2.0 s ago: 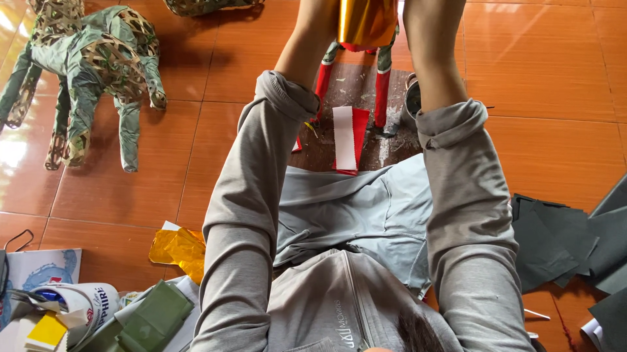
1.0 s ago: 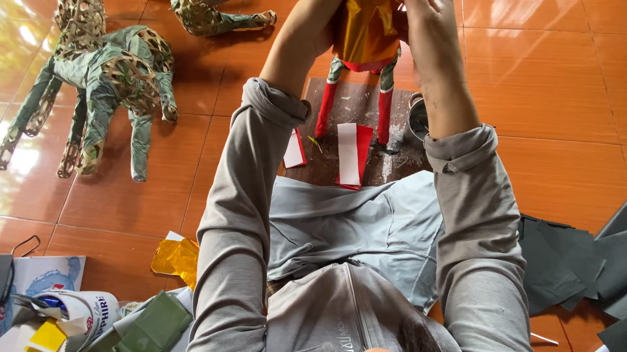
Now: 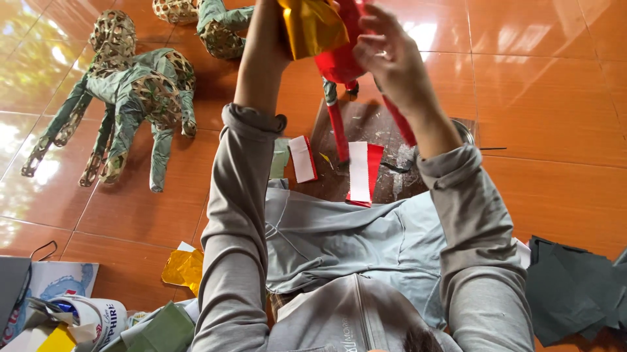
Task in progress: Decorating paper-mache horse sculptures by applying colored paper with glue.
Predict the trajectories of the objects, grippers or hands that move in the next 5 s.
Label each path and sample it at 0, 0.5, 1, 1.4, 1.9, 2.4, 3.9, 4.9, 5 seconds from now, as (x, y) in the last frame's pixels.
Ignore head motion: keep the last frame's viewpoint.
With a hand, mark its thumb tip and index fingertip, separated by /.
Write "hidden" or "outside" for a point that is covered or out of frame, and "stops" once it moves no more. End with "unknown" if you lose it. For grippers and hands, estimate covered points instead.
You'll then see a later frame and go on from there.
red paper-mache horse: (343, 47) (321, 33) (318, 28) (299, 30) (283, 82) (275, 99) (294, 101) stops
gold foil sheet: (313, 27) (293, 28) (288, 29) (279, 44) (291, 134) (299, 163) (309, 154) (318, 151) (319, 154)
left hand: outside outside (235, 2)/outside (223, 29)/(254, 5) (242, 148)/(275, 109) (253, 176)/(284, 137) (270, 172)/(304, 139) (277, 168)/(311, 150) (278, 172)/(314, 142)
right hand: (357, 45)/(365, 5) (318, 29)/outside (314, 42)/(313, 33) (302, 58)/(307, 59) (311, 166)/(315, 160) (327, 168)/(354, 128) (321, 187)/(323, 170) (316, 211)/(319, 203) (315, 209)/(317, 200)

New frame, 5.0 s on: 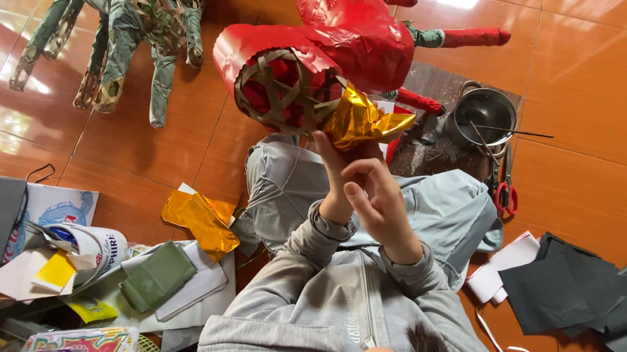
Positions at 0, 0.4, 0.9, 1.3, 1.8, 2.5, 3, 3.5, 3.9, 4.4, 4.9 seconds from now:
red paper-mache horse: (347, 49) (344, 55) (335, 50) (340, 47) (339, 42) (337, 38) (338, 41) (336, 43) (337, 41) (341, 46) (342, 45)
gold foil sheet: (361, 119) (358, 122) (345, 116) (345, 112) (346, 109) (345, 110) (337, 109) (338, 109) (341, 107) (343, 111) (351, 115)
left hand: (312, 133)/(356, 104) (314, 136)/(351, 110) (299, 130)/(338, 94) (301, 126)/(336, 94) (302, 124)/(330, 95) (301, 122)/(333, 92) (295, 124)/(321, 97) (298, 124)/(324, 97) (301, 119)/(335, 95) (305, 125)/(340, 95) (315, 128)/(340, 100)
right hand: (349, 181)/(352, 171) (359, 182)/(356, 168) (387, 171)/(370, 169) (356, 128)/(360, 111) (344, 112)/(364, 109) (372, 140)/(382, 85) (363, 113)/(376, 106) (362, 120)/(368, 116) (369, 122)/(370, 113) (364, 124)/(370, 116) (357, 117)/(373, 106)

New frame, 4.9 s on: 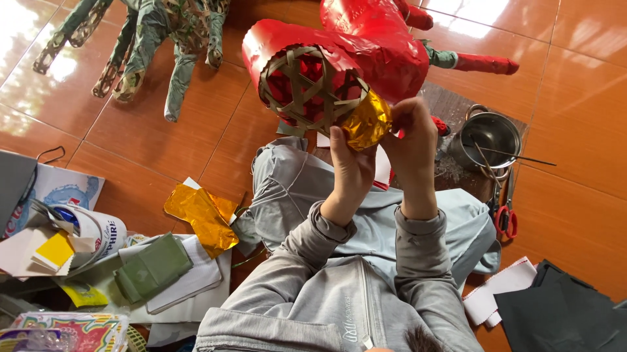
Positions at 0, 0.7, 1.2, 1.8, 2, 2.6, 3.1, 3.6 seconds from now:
red paper-mache horse: (364, 54) (372, 23) outside (469, 0) (474, 7) (462, 17) stops
gold foil sheet: (366, 121) (343, 35) outside (473, 38) (476, 41) (479, 32) (482, 29) (480, 25)
left hand: (331, 131)/(356, 106) (300, 31)/(330, 9) outside outside outside outside outside outside
right hand: (372, 123)/(390, 114) (399, 98)/(433, 60) (417, 159)/(414, 144) (440, 71)/(437, 70) (450, 64)/(443, 67) (457, 57)/(444, 66) (435, 63)/(423, 64) (458, 56)/(440, 70)

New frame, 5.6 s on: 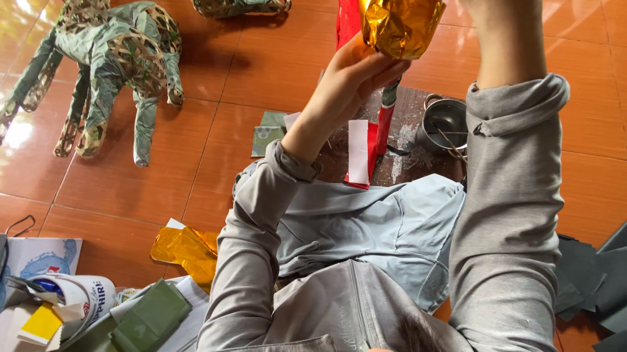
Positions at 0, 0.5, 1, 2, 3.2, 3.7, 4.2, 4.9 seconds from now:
red paper-mache horse: (362, 34) (359, 29) (361, 28) (339, 71) stops
gold foil sheet: (400, 25) (396, 21) (396, 22) (427, 89) stops
red-and-white serrated paper strip: (359, 152) (359, 152) (359, 152) (359, 152) (359, 152) (359, 152) (338, 151) (331, 152)
thin glue brush: (451, 146) (451, 146) (451, 146) (451, 146) hidden hidden (379, 189) (346, 176)
left hand: (386, 53)/(397, 28) (383, 37)/(384, 4) (369, 44)/outside (335, 185)/(338, 182) (339, 200)/(338, 196) (338, 193)/(336, 193) (342, 187)/(341, 190) (343, 189)/(343, 192)

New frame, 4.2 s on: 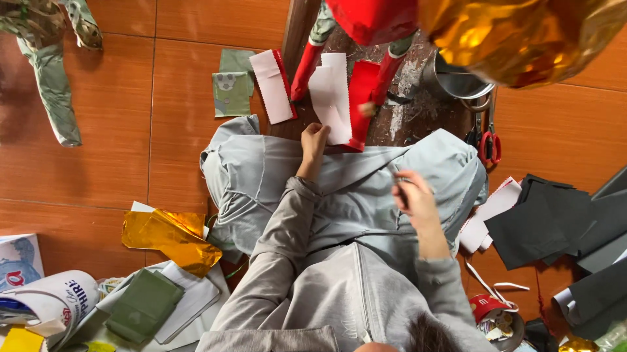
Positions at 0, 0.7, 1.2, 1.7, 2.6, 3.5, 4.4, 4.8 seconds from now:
red paper-mache horse: (377, 18) (377, 18) (377, 18) (377, 18) (377, 18) (377, 18) (377, 18) outside
gold foil sheet: (519, 37) (519, 37) (519, 37) (519, 37) (519, 37) (519, 37) (519, 37) outside
red-and-white serrated paper strip: (329, 105) (320, 105) (311, 102) (317, 97) (322, 106) (390, 242) outside outside
thin glue brush: (382, 142) (337, 121) (334, 126) (335, 158) (345, 93) (503, 134) stops
left hand: (328, 126)/(327, 129) (330, 128)/(330, 132) (321, 132)/(329, 131) (323, 121)/(330, 119) (324, 125)/(325, 125) (338, 140)/(353, 109) outside outside
right hand: (403, 180)/(398, 174) (355, 148)/(350, 134) (356, 153)/(351, 141) (355, 184)/(353, 177) (358, 123)/(358, 109) (414, 103)/(352, 99) outside outside

